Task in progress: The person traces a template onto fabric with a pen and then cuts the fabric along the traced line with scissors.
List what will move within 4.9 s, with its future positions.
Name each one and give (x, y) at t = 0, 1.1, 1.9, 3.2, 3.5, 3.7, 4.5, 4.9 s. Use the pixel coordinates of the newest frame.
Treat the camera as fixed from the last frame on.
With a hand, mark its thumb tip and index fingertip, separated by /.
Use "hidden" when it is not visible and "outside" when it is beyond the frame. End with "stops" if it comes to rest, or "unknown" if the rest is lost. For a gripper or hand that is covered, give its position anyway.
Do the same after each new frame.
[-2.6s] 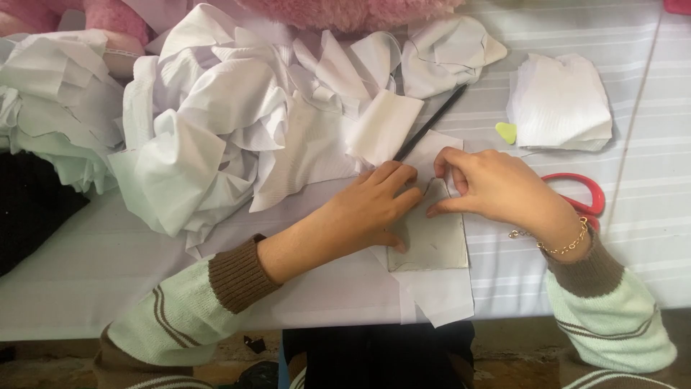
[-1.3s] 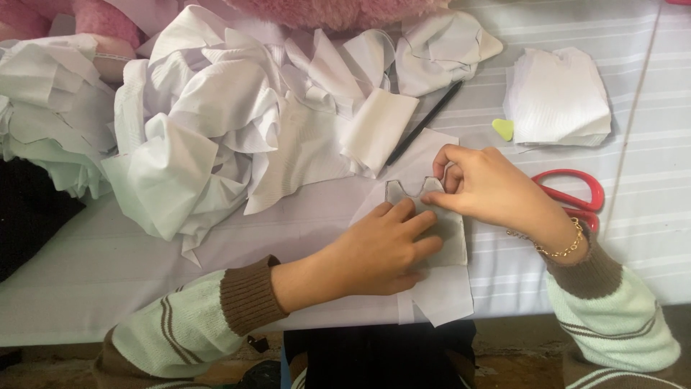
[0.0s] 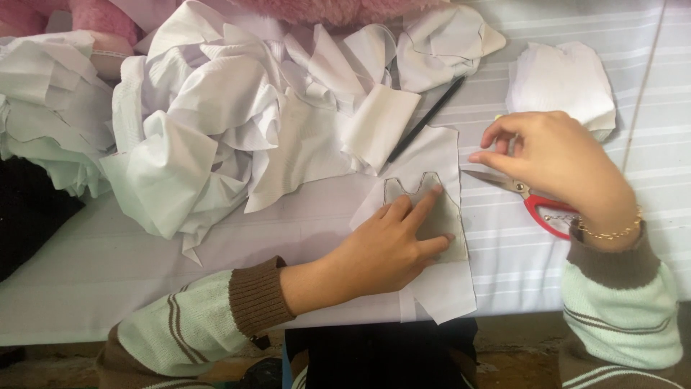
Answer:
black pen: (426, 119) (462, 127) (491, 298) (508, 302) (509, 316) (519, 321) (534, 182) (520, 179)
left hand: (428, 252)/(444, 241) (426, 259)/(443, 241) (428, 267)/(442, 242) (419, 241)/(448, 206) (421, 255)/(434, 225) (429, 260)/(433, 225) (431, 252)/(432, 227) (433, 253)/(432, 227)
right hand: (471, 157)/(488, 155) (459, 136)/(448, 121) (458, 321)/(469, 308) (474, 323)/(467, 305) (476, 342)/(469, 328) (488, 335)/(487, 335) (500, 170)/(500, 172) (490, 168)/(493, 176)

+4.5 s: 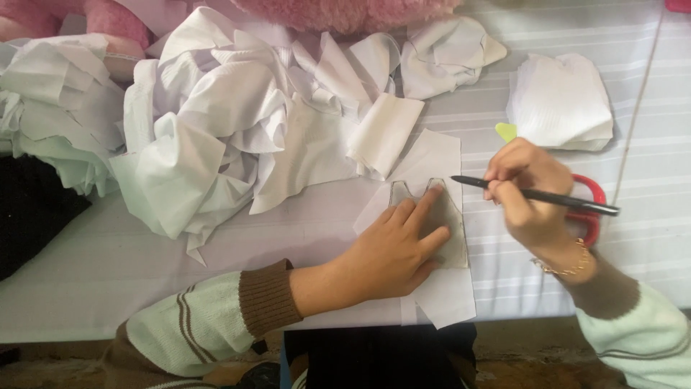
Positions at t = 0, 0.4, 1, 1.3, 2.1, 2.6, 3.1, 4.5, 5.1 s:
black pen: (534, 196) (521, 192) (525, 200) (521, 200) (517, 204) (519, 204) (517, 208) (508, 183) (514, 175)
left hand: (432, 262)/(433, 237) (433, 262)/(433, 237) (432, 265)/(446, 232) (433, 266)/(449, 230) stops
right hand: (501, 182)/(501, 185) (491, 180)/(494, 189) (488, 180)/(493, 194) (484, 179)/(488, 192) (480, 181)/(476, 196) (481, 182)/(478, 198) (481, 184)/(478, 201) (473, 167)/(477, 178) (481, 163)/(483, 172)

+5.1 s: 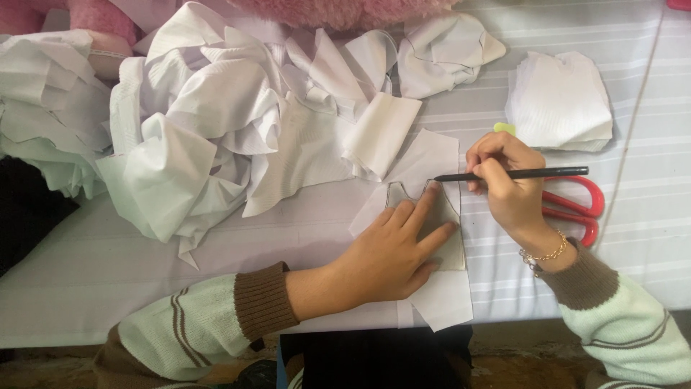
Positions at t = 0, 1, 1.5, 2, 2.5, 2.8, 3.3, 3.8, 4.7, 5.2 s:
black pen: (511, 174) (517, 173) (504, 187) (504, 189) (499, 196) (499, 196) (473, 188) (462, 189) (488, 191) (477, 191)
left hand: (429, 266)/(449, 227) (429, 266)/(451, 226) (433, 265)/(455, 226) (432, 264)/(454, 228) (432, 266)/(451, 231) (432, 265)/(450, 232) (417, 256)/(446, 230) (403, 238)/(412, 225) (418, 244)/(408, 223) (434, 254)/(411, 212)
right hand: (478, 161)/(480, 171) (483, 160)/(486, 172) (469, 171)/(472, 184) (469, 172)/(472, 185) (461, 180)/(465, 193) (462, 178)/(464, 193) (428, 176)/(453, 169) (426, 189)/(445, 182) (447, 179)/(447, 183) (445, 179)/(440, 186)

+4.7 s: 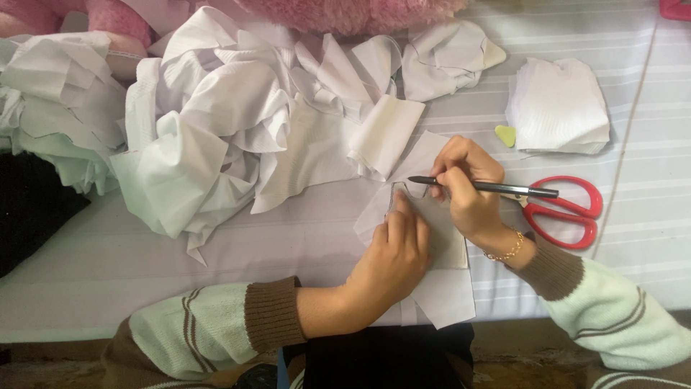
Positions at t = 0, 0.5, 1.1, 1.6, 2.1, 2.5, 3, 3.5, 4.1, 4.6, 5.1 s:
black pen: (484, 186) (473, 186) (478, 188) (490, 192) (479, 192) (481, 185) (480, 182) (472, 184) (462, 181) (467, 179) (468, 183)
left hand: (417, 238)/(406, 218) (432, 249)/(410, 208) (429, 249)/(410, 210) (428, 247)/(410, 208) (430, 247)/(424, 207) (429, 247)/(424, 207) (430, 247)/(426, 208) (430, 245)/(425, 207) (430, 246)/(423, 209) (422, 241)/(424, 209) (424, 242)/(425, 209)
right hand: (444, 174)/(444, 178) (442, 175)/(437, 181) (445, 178)/(440, 188) (455, 182)/(454, 192) (447, 181)/(443, 189) (445, 180)/(441, 190) (445, 180)/(442, 191) (441, 173)/(442, 179) (430, 175)/(426, 179) (437, 171)/(428, 177) (437, 172)/(436, 175)

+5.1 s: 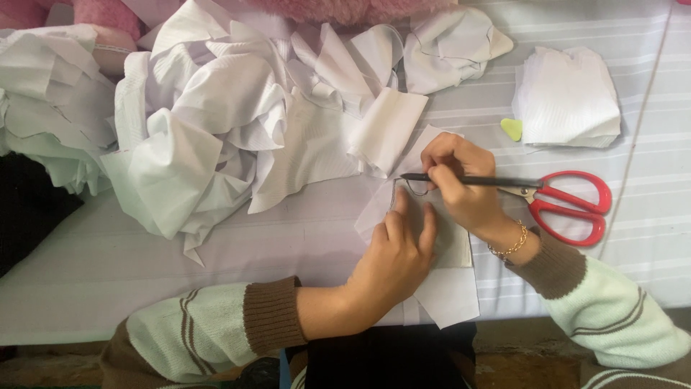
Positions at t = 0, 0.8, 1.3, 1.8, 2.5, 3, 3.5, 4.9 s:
black pen: (471, 180) (462, 189) (459, 186) (447, 177) (445, 183) (433, 203) (434, 197) (433, 192)
left hand: (426, 240)/(427, 207) (409, 242)/(426, 208) (411, 243)/(426, 211) (410, 242)/(423, 214) (406, 237)/(412, 220) (396, 257)/(403, 271) (397, 256)/(404, 276) (407, 245)/(422, 245)
right hand: (439, 170)/(437, 173) (430, 180)/(422, 188) (426, 174)/(420, 187) (419, 163)/(414, 177) (419, 170)/(414, 181) (406, 193)/(409, 206) (407, 192)/(407, 204) (406, 190)/(404, 201)

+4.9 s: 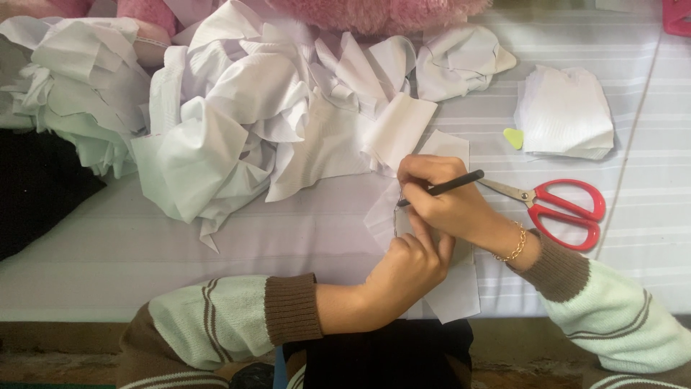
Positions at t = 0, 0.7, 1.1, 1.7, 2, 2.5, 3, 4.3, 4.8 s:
black pen: (441, 189) (451, 185) (461, 169) (430, 208) (426, 206) (425, 247) (422, 256) (510, 193) (574, 242)
left hand: (413, 242)/(426, 242) (431, 241)/(430, 219) (435, 237)/(428, 230) (439, 251)/(438, 221) (439, 249)/(438, 221) (424, 270)/(442, 267) (425, 268)/(441, 263) (434, 237)/(437, 223) (419, 228)/(431, 225)
right hand: (415, 187)/(414, 197) (423, 177)/(417, 175) (454, 145)/(438, 169) (423, 197)/(425, 208) (420, 194)/(420, 204) (412, 234)/(420, 244) (413, 245)/(419, 251) (487, 182)/(480, 189) (577, 226)/(566, 233)

